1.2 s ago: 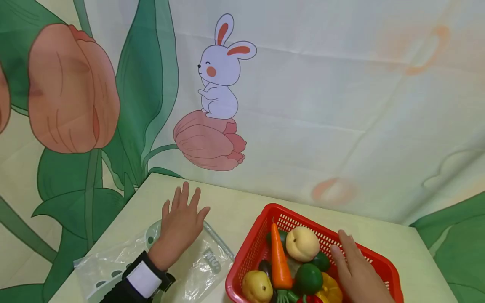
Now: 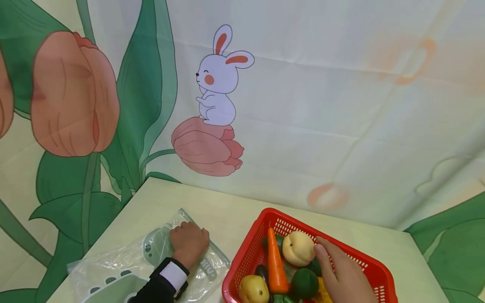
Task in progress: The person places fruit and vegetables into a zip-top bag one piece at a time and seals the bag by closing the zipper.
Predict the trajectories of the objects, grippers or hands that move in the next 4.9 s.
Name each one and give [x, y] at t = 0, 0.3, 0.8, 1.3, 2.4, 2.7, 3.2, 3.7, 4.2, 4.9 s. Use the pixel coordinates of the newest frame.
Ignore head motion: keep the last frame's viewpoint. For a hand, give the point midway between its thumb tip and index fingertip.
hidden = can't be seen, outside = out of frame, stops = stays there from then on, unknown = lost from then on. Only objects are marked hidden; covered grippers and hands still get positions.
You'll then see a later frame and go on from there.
clear zip-top bag with green print: [145, 268] [147, 267] [144, 275] [149, 265] [202, 267] [205, 262] [207, 257] [210, 256] [212, 258] [213, 245]
left hand: [198, 230] [197, 231] [198, 230] [202, 219] [235, 227] [236, 230] [237, 230] [237, 234] [234, 228] [193, 211]
right hand: [311, 243] [309, 242] [292, 249] [272, 263] [240, 235] [238, 236] [236, 235] [233, 233] [239, 226] [262, 227]

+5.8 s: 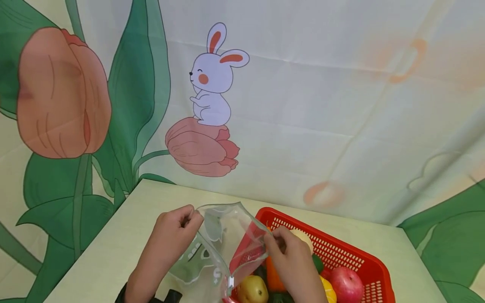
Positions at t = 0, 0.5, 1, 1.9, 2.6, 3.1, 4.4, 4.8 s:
clear zip-top bag with green print: [217, 252] [214, 250] [212, 252] [207, 254] [200, 257] [191, 254] [202, 258] [210, 255]
round green lime: [303, 286] [303, 286] [303, 286] [290, 274] [238, 242] [224, 253] hidden [199, 246]
left hand: [192, 220] [196, 223] [198, 224] [201, 225] [207, 228] [212, 230] [204, 221] [195, 215]
right hand: [264, 235] [270, 255] [281, 280] [279, 272] [230, 239] [220, 250] [246, 243] [256, 240]

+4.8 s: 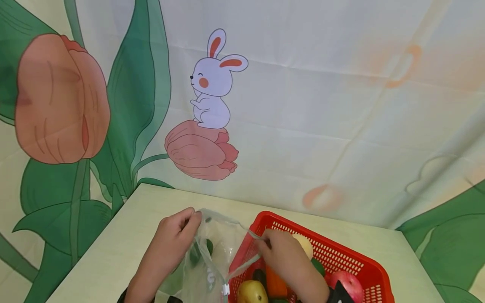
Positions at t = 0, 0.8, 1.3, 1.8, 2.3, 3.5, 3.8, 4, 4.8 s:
orange carrot with green top: [274, 277] [274, 277] [270, 270] [271, 271] [271, 267] [272, 238] [249, 244] stops
left hand: [195, 219] [208, 227] [210, 230] [212, 232] stops
right hand: [256, 244] [266, 251] [269, 273] [266, 281] [262, 289] [274, 258] [266, 268] [265, 271] [251, 264]

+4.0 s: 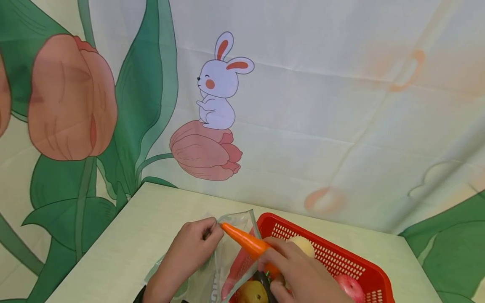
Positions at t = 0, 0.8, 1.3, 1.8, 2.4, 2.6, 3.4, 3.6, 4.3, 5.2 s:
clear zip-top bag with green print: [208, 263] [207, 262] [202, 262] [199, 261] stops
orange carrot with green top: [250, 244] [251, 244] [240, 254] [226, 256] [219, 257] stops
pale yellow peach: [302, 248] [302, 248] [302, 248] [302, 248] [302, 248] [302, 248] [297, 253] [296, 255] [296, 254] [268, 239]
right hand: [267, 271] [254, 264] [243, 261] [236, 258] [250, 254] [256, 263] [287, 254] [285, 253] [285, 252] [258, 244]

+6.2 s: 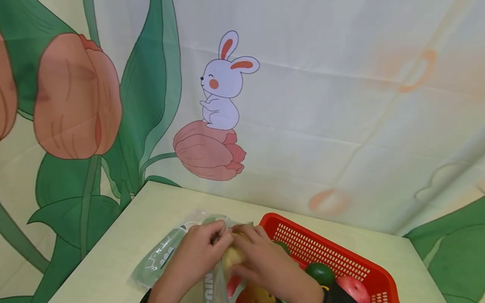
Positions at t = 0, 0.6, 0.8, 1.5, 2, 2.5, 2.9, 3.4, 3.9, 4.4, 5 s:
clear zip-top bag with green print: [192, 262] [193, 262] [194, 262] [204, 258] [212, 245] [218, 256] stops
orange carrot with green top: hidden [221, 261] [221, 260] [215, 252] [218, 245] [219, 248] [223, 248] [224, 248] [222, 249] [221, 250] [230, 245]
pale yellow peach: [233, 258] [198, 289] [198, 289] [204, 278] [209, 270] [203, 280] [207, 278] stops
orange-red persimmon: [289, 283] [289, 283] [289, 283] [289, 283] [289, 283] [289, 283] [289, 283] [288, 281] [288, 282] [290, 265] [275, 237]
left hand: [225, 235] [223, 235] [221, 234] [206, 222] [180, 213] [206, 220] [211, 223] [214, 224] stops
right hand: [226, 253] [235, 244] [247, 245] [245, 234] [258, 218] [269, 234] [269, 254] [269, 281] [272, 282] [275, 265] [261, 233]

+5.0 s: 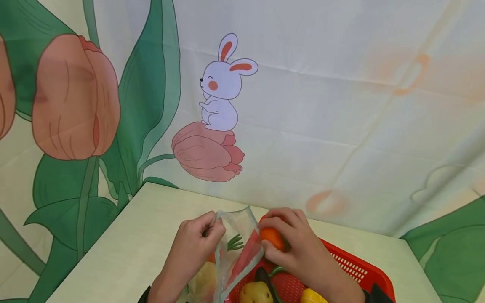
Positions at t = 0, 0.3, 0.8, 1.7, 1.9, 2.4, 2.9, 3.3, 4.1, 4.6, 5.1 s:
clear zip-top bag with green print: [216, 261] [214, 263] [211, 264] [208, 265] [209, 265] [210, 265] [208, 265] [207, 265] stops
pale yellow peach: [204, 280] [204, 281] [203, 283] [199, 285] [200, 285] [199, 285] [197, 285] stops
orange-red persimmon: [273, 239] [248, 248] [233, 260] [227, 261] [226, 261] [226, 263] [225, 265] [224, 266] [223, 270] stops
red bell pepper: hidden hidden hidden hidden hidden hidden hidden hidden hidden [303, 295] [289, 254]
right hand: [259, 235] [237, 243] [220, 258] [229, 253] [236, 255] [272, 247] unknown

